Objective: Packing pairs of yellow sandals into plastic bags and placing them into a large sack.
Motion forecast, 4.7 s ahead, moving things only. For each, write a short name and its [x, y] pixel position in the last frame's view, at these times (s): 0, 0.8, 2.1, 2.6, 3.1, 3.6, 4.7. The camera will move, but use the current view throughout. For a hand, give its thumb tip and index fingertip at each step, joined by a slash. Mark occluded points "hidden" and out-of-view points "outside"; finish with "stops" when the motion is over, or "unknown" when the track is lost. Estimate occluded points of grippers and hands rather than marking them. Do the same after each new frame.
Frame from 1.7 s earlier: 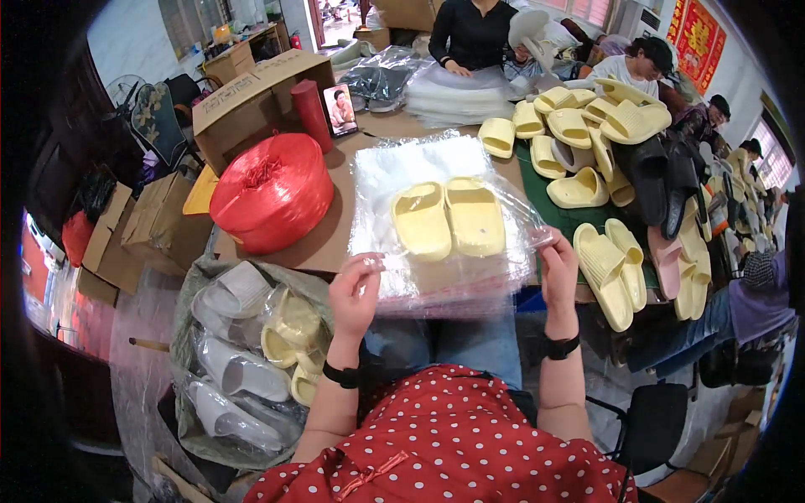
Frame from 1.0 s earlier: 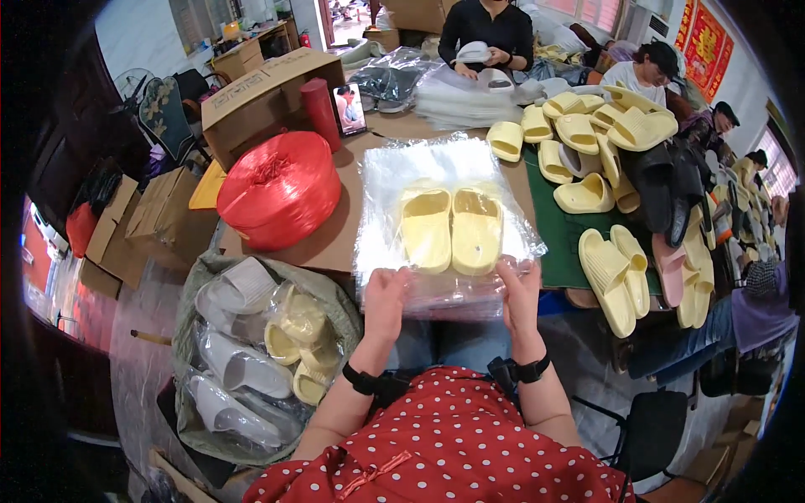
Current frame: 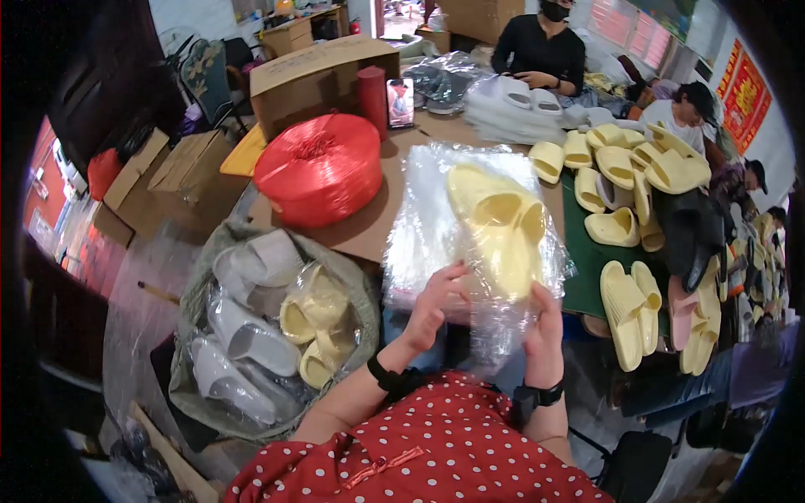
pair of yellow sandals in a clear bag: [498, 229] [243, 317] stops
pair of yellow sandals: [630, 309] [630, 309] [596, 300] [600, 316] [531, 315] [509, 318] [498, 261]
left hand: [451, 307]/[469, 294] [478, 305]/[468, 275] [471, 296]/[470, 260] [472, 284]/[471, 265] [463, 265]/[465, 259] [468, 263]/[477, 251] [490, 293]/[506, 285]
right hand: [527, 293]/[523, 280] [361, 354]/[355, 302] [606, 319]/[611, 312] [590, 327]/[607, 308] [532, 334]/[550, 310] [530, 336]/[537, 318] [505, 262]/[514, 252]

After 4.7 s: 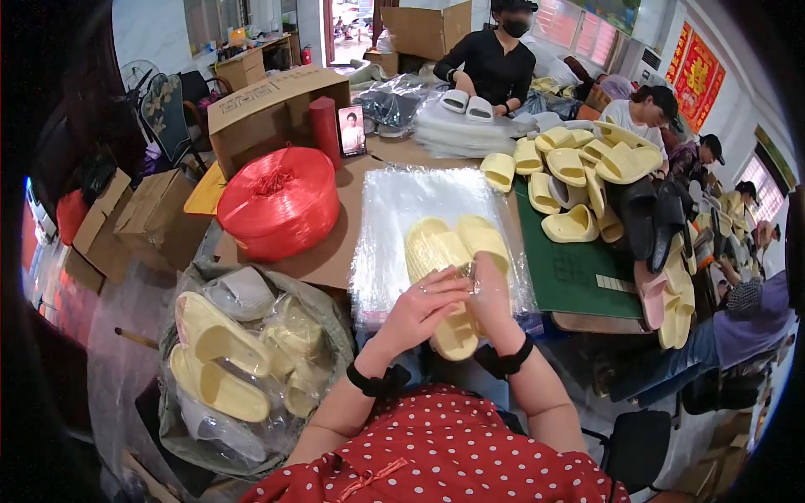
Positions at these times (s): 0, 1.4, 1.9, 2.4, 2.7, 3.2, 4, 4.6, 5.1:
pair of yellow sandals: [455, 274] [439, 240] [440, 243] [442, 247] [446, 251] [440, 248] [444, 236] [468, 233] [463, 229]
clear plastic bag: [438, 245] [437, 256] [438, 260] [441, 259] [445, 257] [439, 247] [444, 236] [469, 236] [466, 231]
left hand: [452, 305]/[466, 295] [373, 304]/[372, 275] [369, 305]/[372, 280] [413, 354]/[403, 305] [399, 301]/[399, 301] [397, 282]/[387, 279] [429, 278]/[426, 274] [439, 289]/[444, 281] [461, 299]/[460, 292]
right hand: [463, 275]/[471, 264] [518, 306]/[525, 289] [510, 330]/[499, 314] [524, 287]/[518, 292] [525, 274]/[521, 279] [499, 269]/[505, 255] [482, 283]/[509, 260] [495, 292]/[516, 266] [490, 292]/[503, 264]

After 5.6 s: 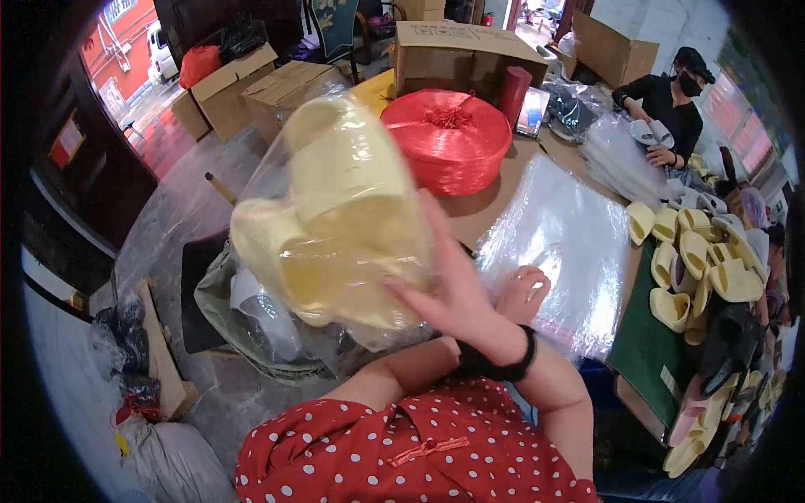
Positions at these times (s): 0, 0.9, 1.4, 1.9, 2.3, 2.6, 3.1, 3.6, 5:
pair of yellow sandals: [337, 216] [311, 304] stops
pair of yellow sandals: [678, 313] [678, 313] [678, 313] [677, 325] [662, 337] [652, 339] [672, 333] [661, 254] [585, 274]
clear plastic bag: [337, 216] [311, 304] stops
left hand: [524, 274]/[532, 267] [529, 298]/[532, 291] [535, 307]/[538, 289] [532, 308]/[533, 274] [530, 307]/[531, 272] [530, 308]/[532, 273] [531, 306]/[532, 273] stops
right hand: [398, 278]/[425, 196] [389, 330]/[382, 289] [620, 314]/[629, 308] [626, 315]/[641, 319] [606, 362]/[619, 367] [635, 349]/[649, 356] [652, 359]/[672, 351] [652, 334]/[672, 299] [629, 281]/[640, 266]

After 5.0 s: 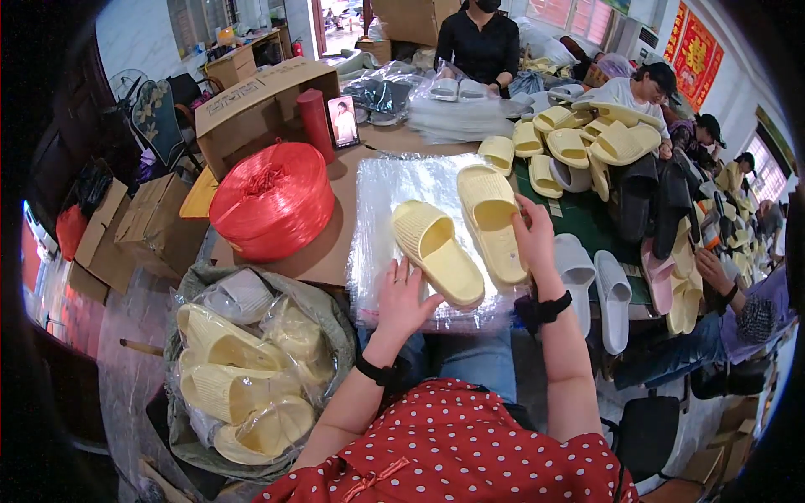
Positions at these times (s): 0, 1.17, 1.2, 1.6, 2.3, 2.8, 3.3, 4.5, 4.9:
pair of yellow sandals: [463, 239] [548, 249] [549, 255] [557, 294] [518, 309] [512, 309] [498, 306] [450, 244] [453, 245]
clear plastic bag: [428, 239] [428, 239] [428, 239] [436, 233] [432, 234] [433, 231] [434, 231] [452, 254] [450, 247]
left hand: [441, 296]/[419, 268] [422, 324]/[425, 288] [424, 321]/[426, 287] [443, 299]/[439, 271] [421, 259]/[423, 262] [417, 253]/[426, 257] [435, 261]/[441, 263] [401, 257]/[388, 259] [438, 285]/[392, 258]
right hand: [515, 216]/[517, 197] [547, 262]/[550, 245] [548, 268]/[551, 250] [553, 298]/[558, 278] [521, 318]/[528, 294] [526, 329]/[532, 316] [498, 322]/[507, 313] [467, 333]/[466, 314] [512, 261]/[524, 255]

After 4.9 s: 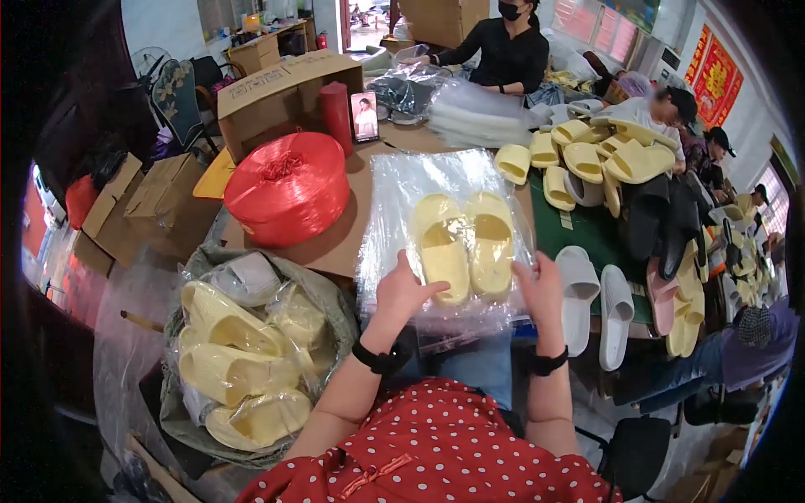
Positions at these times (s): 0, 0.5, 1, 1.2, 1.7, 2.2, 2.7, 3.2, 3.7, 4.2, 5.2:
pair of yellow sandals: [463, 245] [462, 235] [330, 230] [221, 285] [219, 324] [222, 325] [210, 332] [211, 329] [213, 331] [207, 339] [216, 358]
clear plastic bag: [459, 249] [461, 249] [335, 246] [229, 304] [218, 321] [223, 315] [214, 320] [214, 320] [216, 323] [211, 328] [216, 336]
left hand: [445, 284]/[401, 255] [430, 271]/[431, 250] [304, 295]/[299, 265] [198, 334]/[169, 299] [259, 371]/[192, 328] [253, 379]/[192, 335] [253, 392]/[192, 356] [253, 387]/[193, 353] [257, 383]/[193, 348] [253, 397]/[191, 362] [268, 394]/[239, 399]
right hand: [519, 267]/[531, 262] [480, 285]/[497, 269] [384, 281]/[404, 250] [279, 328]/[284, 289] [372, 324]/[369, 296] [465, 282]/[472, 259] [454, 278]/[463, 254] [450, 275]/[459, 252] [449, 276]/[459, 253] [449, 281]/[459, 254] [463, 268]/[473, 230]

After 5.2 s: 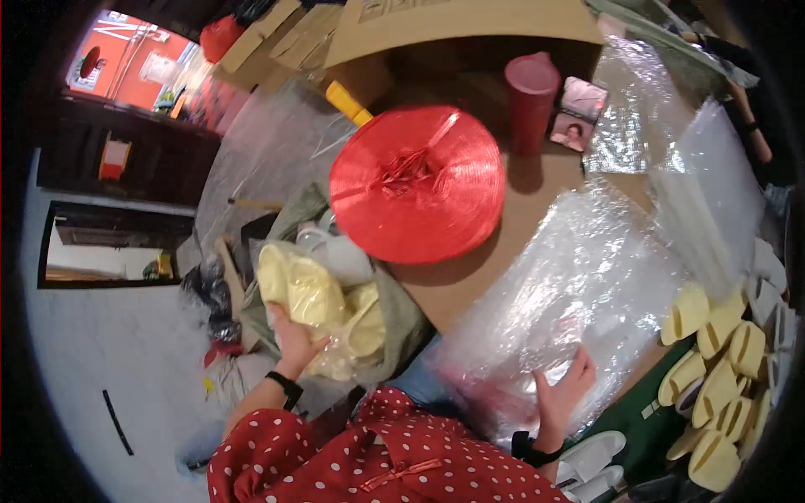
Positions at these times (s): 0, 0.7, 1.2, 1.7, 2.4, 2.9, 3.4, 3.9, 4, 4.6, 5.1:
pair of yellow sandals: [299, 289] [312, 285] [304, 291] [349, 290] [328, 337] [317, 326] [303, 317] [296, 321] [299, 319] [262, 338] [251, 362]
clear plastic bag: [299, 289] [314, 288] [306, 294] [351, 294] [329, 342] [317, 330] [302, 320] [295, 322] [298, 320] [260, 338] [251, 361]
large green woven sack: [335, 292] [335, 292] [340, 293] [351, 293] [340, 325] [346, 318] [336, 311] [331, 311] [335, 310] [302, 323] [292, 342]
left hand: [327, 340]/[304, 330] [340, 333]/[299, 290] [325, 345]/[295, 299] [278, 327]/[278, 324] [251, 382]/[252, 373] [252, 360]/[254, 350] [249, 332]/[256, 324] [232, 306]/[240, 299] [230, 303]/[237, 297] [216, 278]/[225, 272] [216, 300]/[224, 298]
right hand: [538, 374]/[583, 348] [519, 366]/[555, 335] [423, 332]/[448, 313] [423, 304]/[439, 291] [436, 327]/[427, 317] [413, 337]/[416, 333] [362, 360]/[386, 358] [358, 392]/[372, 388] [360, 389]/[374, 387] [277, 406]/[292, 408] [255, 405]/[267, 411]

